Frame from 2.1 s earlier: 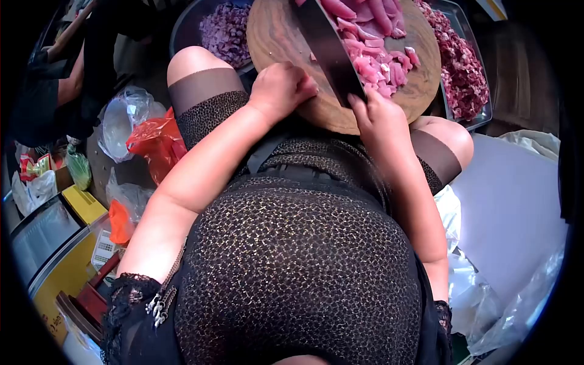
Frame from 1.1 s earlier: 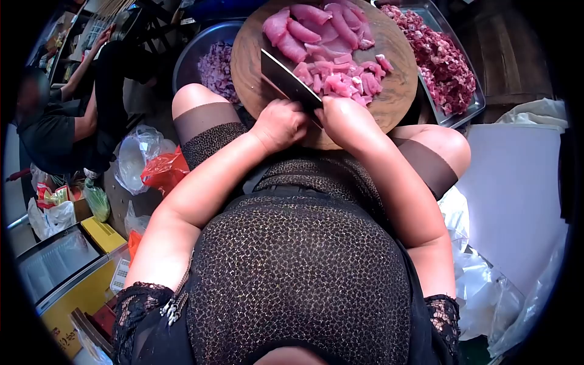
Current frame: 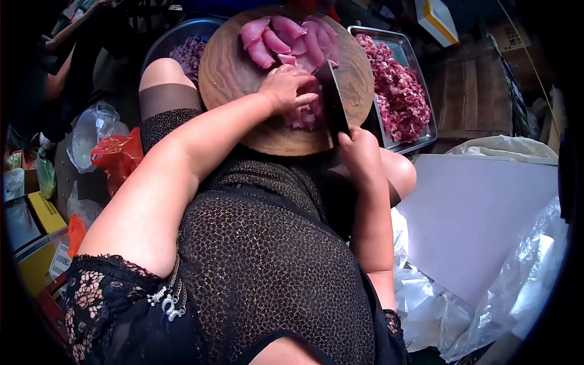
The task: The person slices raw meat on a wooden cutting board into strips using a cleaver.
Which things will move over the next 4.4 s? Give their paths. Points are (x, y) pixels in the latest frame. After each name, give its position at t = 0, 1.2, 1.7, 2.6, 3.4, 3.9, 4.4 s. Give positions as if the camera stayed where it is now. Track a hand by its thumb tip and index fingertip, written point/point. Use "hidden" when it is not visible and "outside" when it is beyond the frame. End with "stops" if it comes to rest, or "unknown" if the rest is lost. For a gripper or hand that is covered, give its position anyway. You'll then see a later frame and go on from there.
cleaver with wooden handle: (334, 99) (193, 5) (346, 54) (351, 86) (279, 112) (258, 77) (290, 98)
bunch of cut meat strips: (304, 108) (166, 33) hidden hidden hidden hidden hidden
small piece of raw meat: hidden hidden (278, 64) (296, 68) (272, 95) (266, 97) (260, 98)
left hand: (312, 96)/(310, 75) (147, 2)/(156, 2) outside/(173, 4) (291, 69)/(285, 63) (261, 108)/(274, 99) (259, 107)/(268, 99) (248, 98)/(253, 88)
right hand: (344, 132)/(346, 136) (198, 24)/(201, 27) (350, 88)/(353, 95) (349, 104)/(351, 112) (299, 140)/(300, 130) (285, 108)/(288, 108) (308, 141)/(308, 134)

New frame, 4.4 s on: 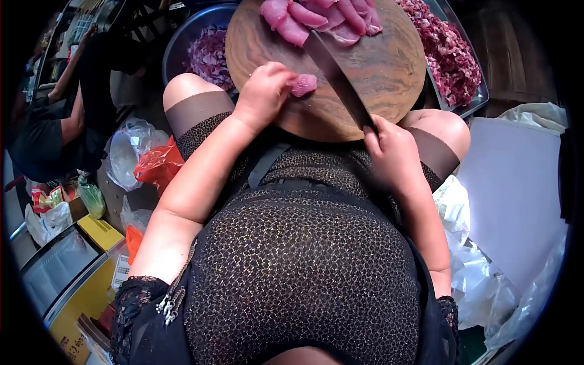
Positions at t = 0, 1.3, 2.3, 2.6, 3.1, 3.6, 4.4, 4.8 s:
cleaver with wooden handle: (339, 80) (304, 87) (280, 60) (326, 79) (307, 91) (318, 89) (277, 70) (396, 76)
small piece of raw meat: (304, 85) (303, 83) (300, 84) (299, 85) (301, 79) (305, 81) (293, 72) (342, 74)
left hand: (290, 86)/(292, 73) (296, 98)/(309, 89) (297, 98)/(307, 88) (285, 88)/(288, 77) (291, 93)/(299, 85) (294, 87)/(299, 80) (297, 94)/(305, 86) (340, 75)/(349, 69)
right hand: (369, 129)/(368, 119) (348, 118)/(349, 118) (317, 84)/(324, 85) (367, 118)/(368, 119) (350, 111)/(349, 115) (358, 118)/(363, 117) (319, 90)/(317, 91) (408, 117)/(410, 120)

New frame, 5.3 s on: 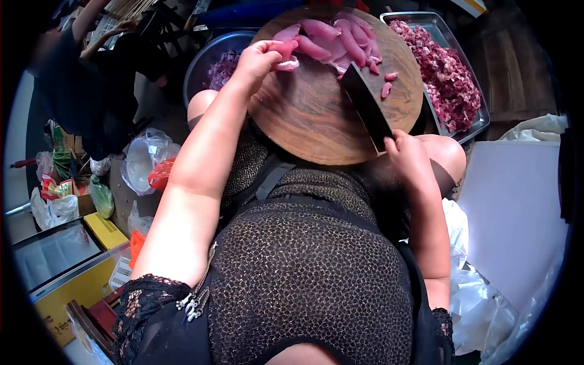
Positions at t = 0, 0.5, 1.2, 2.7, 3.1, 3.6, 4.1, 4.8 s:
cleaver with wooden handle: (367, 106) (367, 106) (367, 109) (360, 146) (376, 110) (379, 109) (334, 108) (340, 116)
raw meat slice with fat edge: (285, 53) (309, 109) (316, 121) (307, 114) (316, 104) (319, 117) (327, 106) (326, 110)
left hand: (283, 54)/(286, 44) (292, 94)/(290, 78) (329, 123)/(322, 115) (279, 99)/(277, 97) (305, 82)/(303, 79) (295, 144)/(299, 136) (332, 119)/(338, 100) (326, 127)/(332, 112)
right hand: (386, 138)/(390, 142) (383, 137)/(387, 143) (389, 141)/(393, 146) (389, 178)/(402, 180) (395, 138)/(403, 146) (398, 152)/(401, 150) (371, 138)/(374, 135) (373, 135)/(375, 134)

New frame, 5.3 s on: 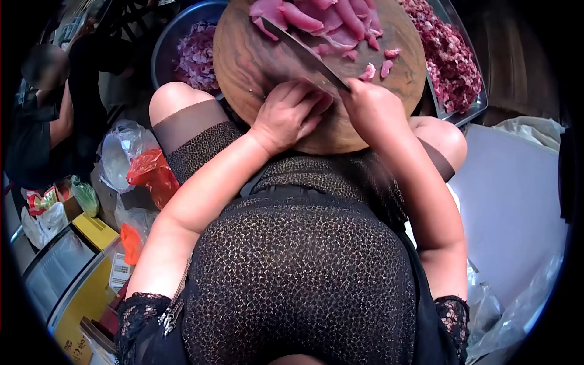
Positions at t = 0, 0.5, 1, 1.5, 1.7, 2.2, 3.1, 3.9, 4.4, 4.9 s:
cleaver with wooden handle: (307, 55) (292, 73) (295, 95) (298, 105) (285, 76) (273, 83) (285, 120) (262, 117) (343, 87) (393, 68)
raw meat slice with fat edge: (318, 99) (308, 98) (302, 95) (301, 103) (303, 113) (298, 119) (285, 127) hidden hidden hidden
left hand: (318, 113)/(324, 97) (315, 116)/(323, 101) (308, 117)/(312, 104) (303, 123)/(310, 109) (300, 125)/(309, 114) (295, 131)/(301, 120) (285, 131)/(291, 122) (278, 137)/(282, 131) (277, 61)/(274, 38) (317, 28)/(314, 13)
right hand: (351, 91)/(351, 92) (331, 102)/(338, 101) (343, 124)/(345, 125) (337, 135)/(345, 137) (325, 116)/(335, 115) (316, 118)/(321, 116) (326, 154)/(338, 153) (306, 148)/(314, 146) (362, 127)/(371, 123) (402, 115)/(401, 124)

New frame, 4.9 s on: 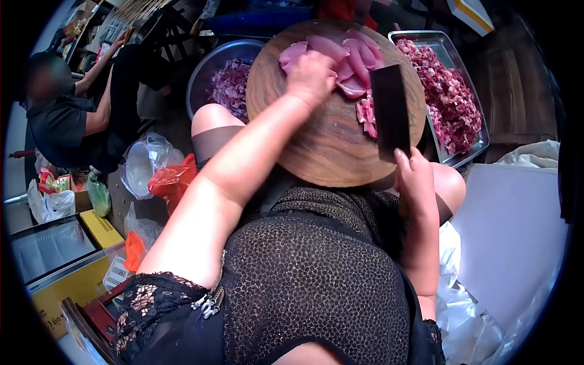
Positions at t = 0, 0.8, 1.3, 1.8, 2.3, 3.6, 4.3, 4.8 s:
cleaver with wooden handle: (391, 111) (371, 124) (372, 124) (368, 124) (308, 126) (385, 139) (336, 106) (340, 125)
raw meat slice with fat edge: (293, 57) (308, 126) (325, 147) (306, 127) (302, 127) (322, 136) (334, 114) (333, 121)
left hand: (332, 78)/(331, 64) (297, 100)/(296, 91) (325, 146)/(320, 138) (290, 119)/(285, 112) (282, 113)/(286, 109) (295, 157)/(297, 152) (335, 135)/(343, 123) (330, 144)/(340, 128)
right hand: (396, 150)/(397, 159) (386, 155)/(391, 158) (386, 155)/(391, 157) (384, 163)/(388, 164) (342, 152)/(354, 154) (400, 177)/(405, 182) (366, 143)/(374, 145) (372, 154)/(376, 149)

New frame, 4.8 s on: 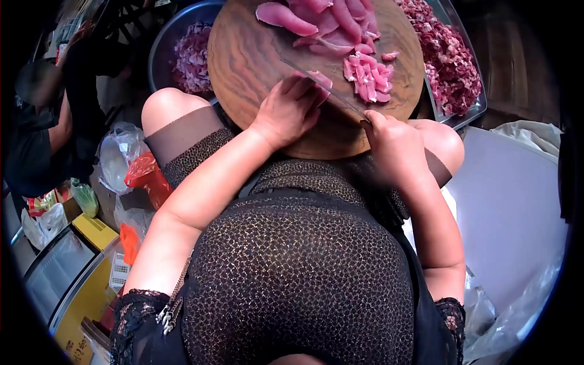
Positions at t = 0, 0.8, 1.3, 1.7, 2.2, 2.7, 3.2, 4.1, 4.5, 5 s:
cleaver with wooden handle: (325, 89) (318, 96) (318, 107) (292, 70) (284, 68) (273, 76) (265, 82) (284, 121) (267, 99) (239, 98)
raw meat slice with fat edge: (318, 87) (310, 89) (304, 98) (302, 103) (298, 110) (297, 115) (294, 117) (285, 124) (274, 125) (279, 127)
left hand: (314, 112)/(325, 92) (312, 108)/(320, 90) (306, 112)/(312, 97) (303, 114)/(306, 99) (299, 120)/(307, 108) (293, 129)/(301, 115) (289, 131)/(296, 118) (278, 134)/(287, 124) (256, 130)/(257, 117) (275, 135)/(281, 129)
right hand: (367, 125)/(371, 118) (366, 128)/(367, 126) (355, 130)/(362, 125) (341, 103)/(341, 103) (332, 105)/(334, 105) (316, 114)/(326, 113) (307, 116)/(317, 114) (333, 156)/(338, 156) (312, 139)/(324, 137) (284, 126)/(295, 124)

